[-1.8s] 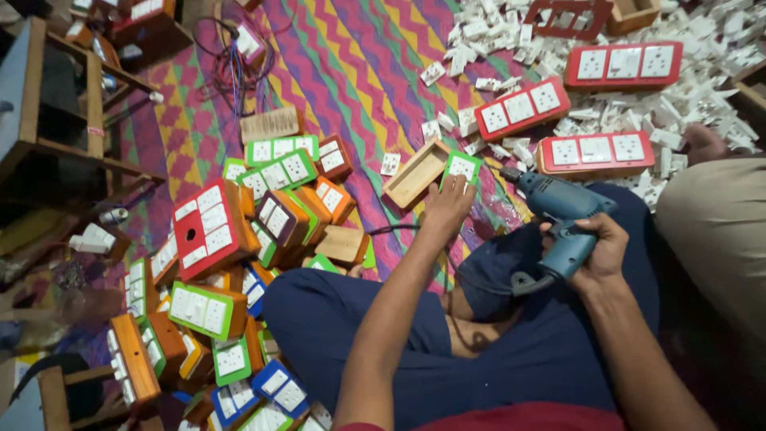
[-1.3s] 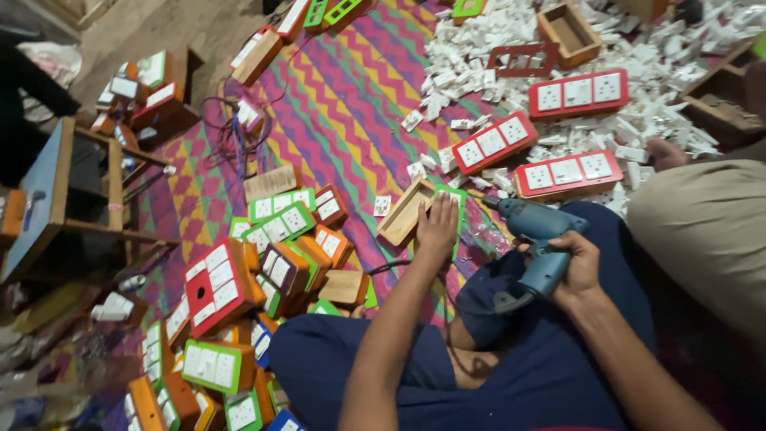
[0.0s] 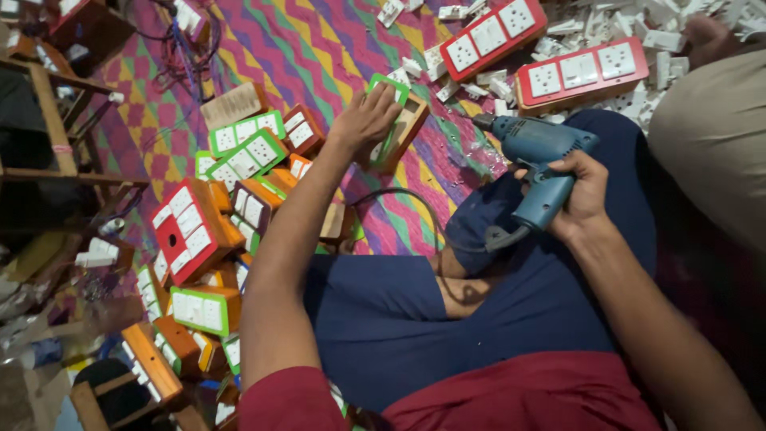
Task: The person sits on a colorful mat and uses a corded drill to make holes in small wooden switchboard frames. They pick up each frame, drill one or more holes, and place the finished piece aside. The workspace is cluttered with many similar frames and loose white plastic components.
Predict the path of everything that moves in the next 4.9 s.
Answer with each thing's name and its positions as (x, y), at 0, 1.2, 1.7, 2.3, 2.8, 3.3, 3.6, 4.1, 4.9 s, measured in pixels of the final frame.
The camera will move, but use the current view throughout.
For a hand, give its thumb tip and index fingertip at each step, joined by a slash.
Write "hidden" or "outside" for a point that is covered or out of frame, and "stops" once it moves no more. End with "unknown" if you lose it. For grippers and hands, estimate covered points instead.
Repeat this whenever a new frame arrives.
blue corded drill: (545, 152) (577, 143) (565, 139) (571, 134) (560, 142) (558, 146) (555, 147) (656, 133) (658, 130)
green switchboard faceplate: (381, 117) hidden hidden (181, 375) (175, 373) (187, 357) (195, 340) stops
wooden switchboard box: (402, 132) hidden hidden (212, 357) (208, 352) (216, 338) (214, 324) stops
red switchboard faceplate: (490, 32) (490, 32) (490, 32) (490, 32) (490, 32) (490, 32) (490, 32) (490, 32) (503, 72)
wooden switchboard box: (500, 55) (500, 55) (500, 55) (500, 55) (500, 55) (500, 55) (500, 55) (500, 55) (509, 93)
right hand: (559, 161)/(528, 144) (611, 155)/(578, 137) (610, 138)/(585, 144) (612, 133)/(589, 136) (600, 143)/(577, 142) (594, 149)/(572, 142) (596, 150)/(573, 140) (662, 186)/(621, 148) (666, 190)/(623, 143)

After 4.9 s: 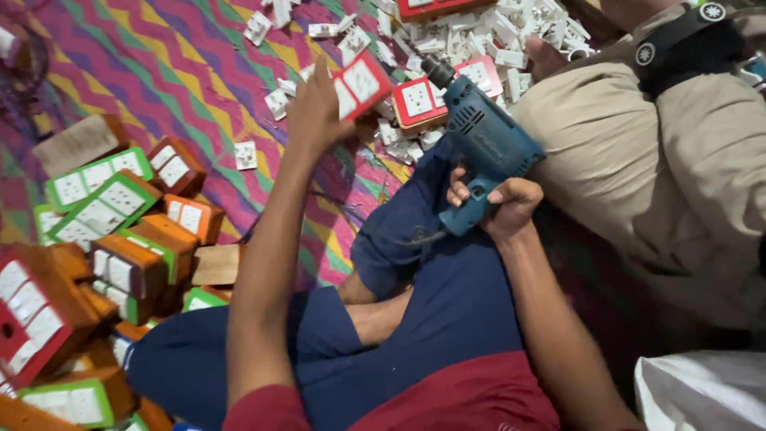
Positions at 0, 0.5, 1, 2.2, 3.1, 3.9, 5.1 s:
blue corded drill: (488, 144) (490, 142) (456, 194) (428, 223) (431, 223) (436, 219) (429, 205)
red switchboard faceplate: (351, 92) (327, 150) (323, 146) (339, 188) (350, 190) (354, 189) (316, 181)
wooden switchboard box: (361, 113) (336, 175) (321, 176) (251, 188) stops
left hand: (350, 126)/(320, 65) (337, 174)/(306, 129) (331, 176)/(299, 133) (318, 167)/(327, 170) (310, 161)/(336, 162) (318, 164)/(331, 160) (313, 155)/(317, 156)
right hand: (503, 199)/(465, 157) (509, 191)/(464, 148) (486, 234)/(438, 206) (457, 264)/(414, 230) (459, 262)/(412, 230) (465, 256)/(419, 226) (445, 230)/(415, 215)

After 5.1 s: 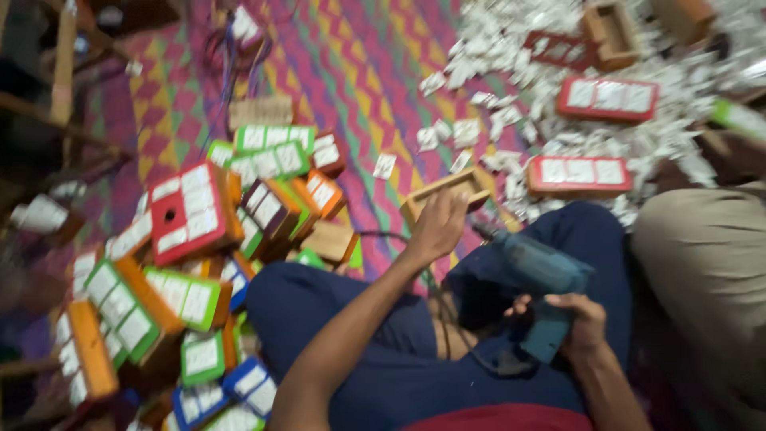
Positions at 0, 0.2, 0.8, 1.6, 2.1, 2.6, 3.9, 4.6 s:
blue corded drill: (545, 273) (537, 268) (506, 242) (517, 245) (516, 246) (513, 254) (519, 245) (518, 242)
red switchboard faceplate: (440, 221) (437, 218) (423, 216) (427, 217) (430, 216) (427, 221) (431, 218) (429, 213)
left hand: (460, 199)/(455, 201) (453, 187)/(451, 200) (414, 181)/(420, 190) (424, 182)/(427, 189) (425, 184)/(430, 190) (420, 190)/(425, 195) (421, 186)/(426, 191) (425, 178)/(432, 189)
right hand: (556, 298)/(523, 278) (550, 292)/(518, 280) (519, 262)/(492, 254) (530, 267)/(499, 252) (528, 273)/(499, 252) (527, 278)/(497, 255) (532, 266)/(498, 256) (533, 260)/(502, 251)

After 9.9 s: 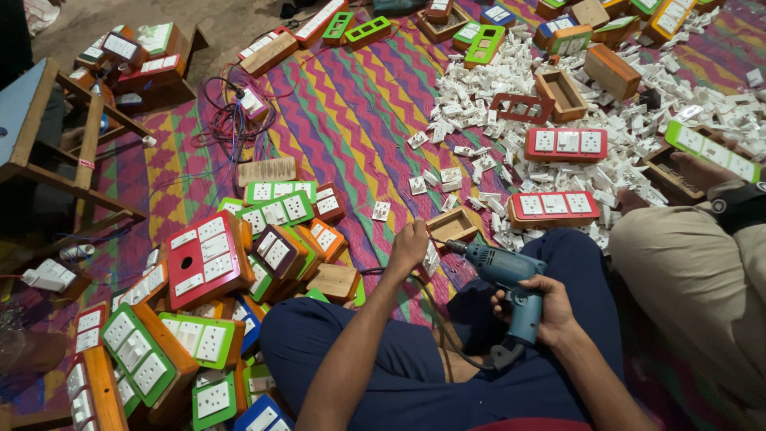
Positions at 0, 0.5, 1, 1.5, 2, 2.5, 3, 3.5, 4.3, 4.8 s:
blue corded drill: (510, 271) (509, 267) (508, 268) (511, 266) (509, 273) (505, 276) (507, 274) (505, 276) (493, 279) (488, 279)
left hand: (419, 217)/(422, 229) (421, 213)/(427, 227) (424, 207)/(428, 219) (422, 209)/(426, 223) (426, 216)/(420, 226) (411, 210)/(421, 239) (412, 213)/(417, 241) (420, 223)/(420, 232) (405, 230)/(403, 233) (403, 215)/(398, 251)
right hand: (525, 282)/(497, 280) (525, 278)/(497, 277) (524, 282)/(497, 279) (525, 282)/(498, 283) (531, 293)/(499, 285) (530, 300)/(495, 280) (530, 298)/(495, 283) (518, 296)/(496, 275) (507, 298)/(483, 283) (497, 294)/(477, 293)

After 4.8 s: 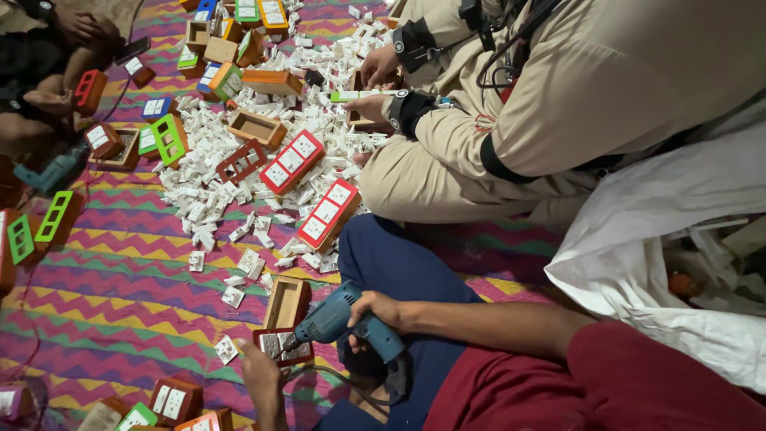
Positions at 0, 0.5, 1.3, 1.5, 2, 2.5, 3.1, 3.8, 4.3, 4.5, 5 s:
blue corded drill: (339, 316) (337, 317) (344, 316) (343, 310) (349, 300) (347, 297) (346, 297) (332, 287) (339, 291) (340, 290) (338, 281)
left hand: (239, 339)/(272, 361) (241, 337)/(269, 350) (253, 327)/(269, 331) (250, 324)/(273, 333) (259, 326)/(280, 333) (249, 322)/(277, 330) (247, 323)/(278, 330) (244, 313)/(274, 323) (239, 326)/(281, 332) (241, 322)/(279, 322) (230, 318)/(268, 318)
right hand: (353, 320)/(344, 332) (355, 319)/(345, 332) (364, 321)/(344, 322) (363, 311)/(344, 320) (372, 302)/(356, 316) (368, 302)/(350, 310) (367, 302)/(349, 311) (351, 286)/(340, 292) (364, 290)/(344, 294) (362, 286)/(345, 287) (354, 280)/(347, 286)

